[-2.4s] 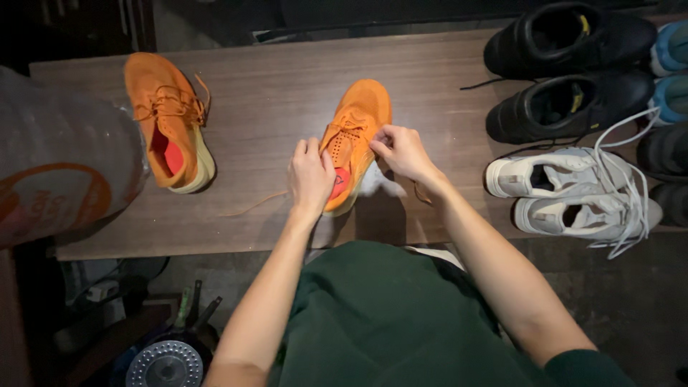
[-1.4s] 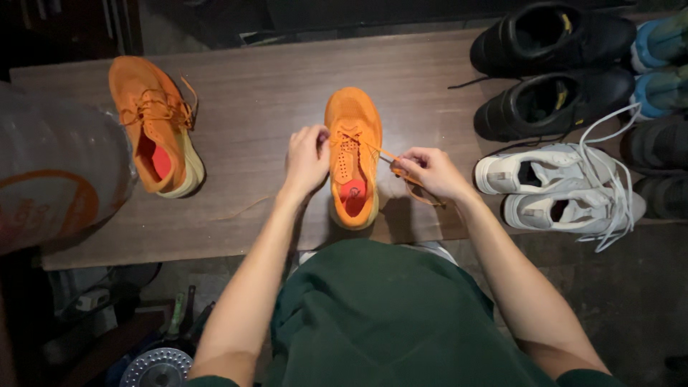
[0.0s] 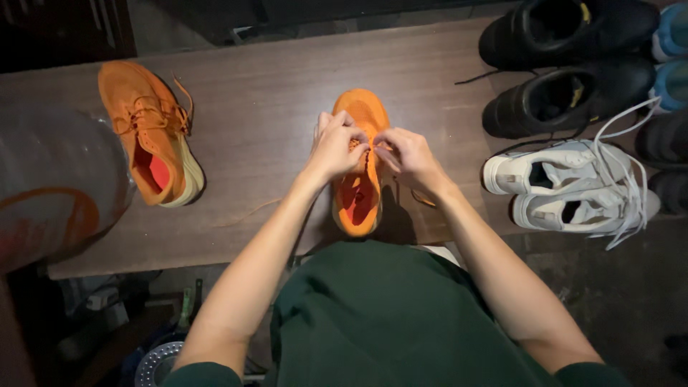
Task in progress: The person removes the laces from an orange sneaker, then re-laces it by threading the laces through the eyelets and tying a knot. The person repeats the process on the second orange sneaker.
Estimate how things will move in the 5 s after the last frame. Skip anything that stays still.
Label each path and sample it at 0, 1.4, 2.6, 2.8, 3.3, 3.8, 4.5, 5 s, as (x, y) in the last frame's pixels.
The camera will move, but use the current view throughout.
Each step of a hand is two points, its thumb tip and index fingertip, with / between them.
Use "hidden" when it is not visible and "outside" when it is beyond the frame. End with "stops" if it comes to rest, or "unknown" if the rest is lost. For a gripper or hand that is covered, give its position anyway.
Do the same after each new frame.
orange sneaker: (358, 162) (358, 168) (367, 165) (367, 165) (367, 165) (367, 165) (373, 172) (372, 175)
orange shoelace: (362, 143) (358, 151) (373, 145) (378, 161) (380, 164) (390, 164) (380, 159) (365, 161)
left hand: (366, 149)/(364, 143) (337, 154)/(330, 157) (357, 116)/(361, 111) (363, 151)/(380, 124) (372, 147)/(369, 144) (379, 145)/(374, 145) (368, 176)/(355, 163) (354, 167)/(353, 164)
right hand: (380, 149)/(379, 143) (383, 159)/(384, 169) (443, 199)/(436, 210) (441, 209)/(435, 221) (453, 231)/(444, 240) (521, 239)/(503, 238) (600, 109)/(592, 104) (370, 171)/(376, 173)

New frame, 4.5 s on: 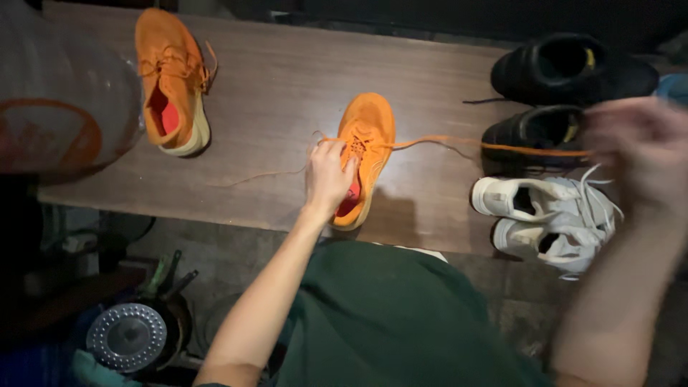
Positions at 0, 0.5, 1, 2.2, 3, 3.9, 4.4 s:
orange shoelace: (368, 142) (354, 144) (356, 142) (359, 148) (356, 154) (342, 155) (326, 156)
left hand: (354, 158)/(344, 143) (343, 148)/(344, 146) (345, 146)/(345, 141) (340, 148)/(342, 148) (169, 216)/(173, 215) (217, 180)/(211, 184) (196, 150)/(194, 151)
right hand: (579, 130)/(573, 124) (357, 153)/(363, 157) (354, 154)/(361, 164) (375, 109)/(380, 97) (387, 106)/(391, 93) (402, 113)/(408, 101) (398, 150)/(401, 145)

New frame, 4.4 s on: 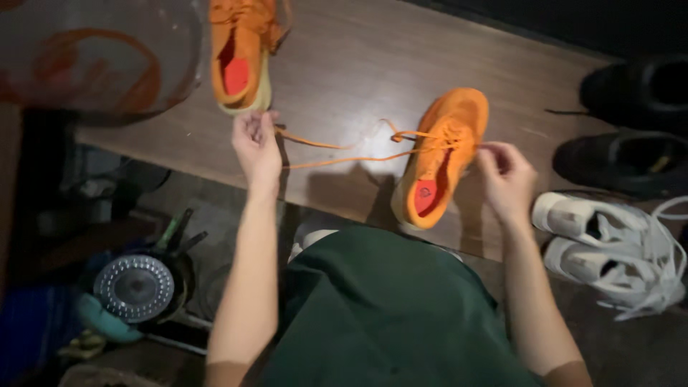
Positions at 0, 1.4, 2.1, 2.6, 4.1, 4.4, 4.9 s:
orange sneaker: (442, 158) (454, 155) (463, 161) (464, 156) (426, 127) stops
orange shoelace: (403, 145) (417, 147) (425, 145) (451, 145) (419, 119) (420, 120) (425, 117)
left hand: (271, 116)/(268, 118) (466, 152)/(468, 150) (474, 158)/(469, 145) (432, 166)/(429, 152) (389, 131)/(386, 120) (392, 130)/(389, 119) (397, 137)/(390, 128)
right hand: (482, 150)/(483, 145) (474, 170)/(474, 153) (482, 165)/(477, 164) (485, 162)/(481, 163) (477, 190)/(483, 191) (488, 210)/(490, 214) (444, 139)/(445, 134)

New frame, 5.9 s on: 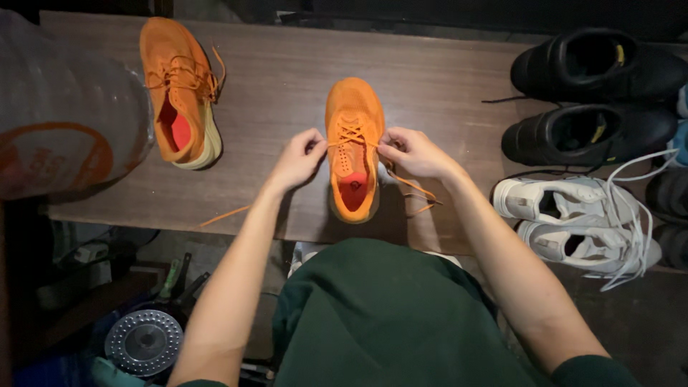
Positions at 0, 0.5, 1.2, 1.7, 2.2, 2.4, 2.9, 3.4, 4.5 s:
orange sneaker: (354, 149) (362, 153) (362, 153) (362, 153) (376, 151) (372, 156) (365, 154) (365, 156) (371, 157)
orange shoelace: (353, 137) (360, 143) (390, 140) (371, 130) (392, 150) (366, 145) (353, 148) (353, 149) (362, 154)
left hand: (327, 143)/(322, 150) (326, 143)/(320, 140) (378, 147)/(387, 139) (327, 92)/(328, 86) (360, 154)/(349, 143) (352, 163)/(346, 158) (345, 164)/(347, 156) (348, 167)/(347, 154) (316, 163)/(317, 160)
right hand: (380, 148)/(383, 150) (397, 161)/(393, 163) (460, 204)/(455, 212) (505, 225)/(489, 212) (548, 172)/(542, 168) (442, 156)/(440, 156) (361, 161)/(366, 164) (359, 156)/(361, 163) (380, 112)/(377, 84)

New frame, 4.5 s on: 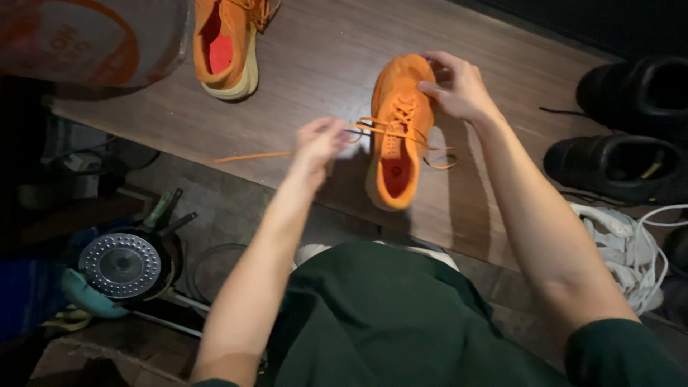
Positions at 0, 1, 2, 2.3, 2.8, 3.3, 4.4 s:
orange sneaker: (400, 130) (429, 132) (443, 136) (440, 137) (445, 139) stops
orange shoelace: (389, 127) (389, 125) (387, 138) (366, 144) (454, 132) stops
left hand: (341, 123)/(342, 122) (214, 173)/(216, 173) (227, 155)/(226, 151) (235, 127)/(232, 123) (443, 136)/(449, 124) (467, 144)/(477, 134) (462, 154)/(465, 148)
right hand: (421, 87)/(425, 57) (458, 90)/(467, 63) (475, 94)/(486, 70) (494, 98)/(505, 80) (463, 159)/(467, 151) (469, 162)/(462, 151) (462, 163)/(468, 150)

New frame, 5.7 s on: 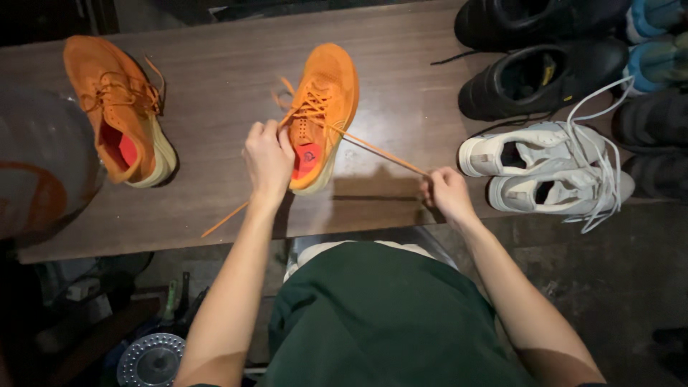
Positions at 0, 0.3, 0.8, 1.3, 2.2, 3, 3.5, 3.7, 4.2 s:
orange shoelace: (318, 115) (316, 117) (313, 115) (323, 116) (336, 119) (350, 125) (347, 117) (347, 112) (345, 107)
left hand: (284, 127)/(281, 131) (293, 129)/(289, 124) (291, 129)/(288, 124) (290, 126)/(286, 119) (351, 125)/(363, 129) (376, 117)/(389, 120) (312, 93)/(325, 98) (326, 97)/(334, 102) (379, 153)/(392, 173)
right hand: (432, 173)/(427, 182) (411, 168)/(412, 160) (351, 145)/(354, 141) (398, 182)/(404, 181) (431, 191)/(422, 199) (390, 146)/(380, 149) (466, 171)/(460, 179) (484, 163)/(475, 170) (481, 124)/(463, 117)

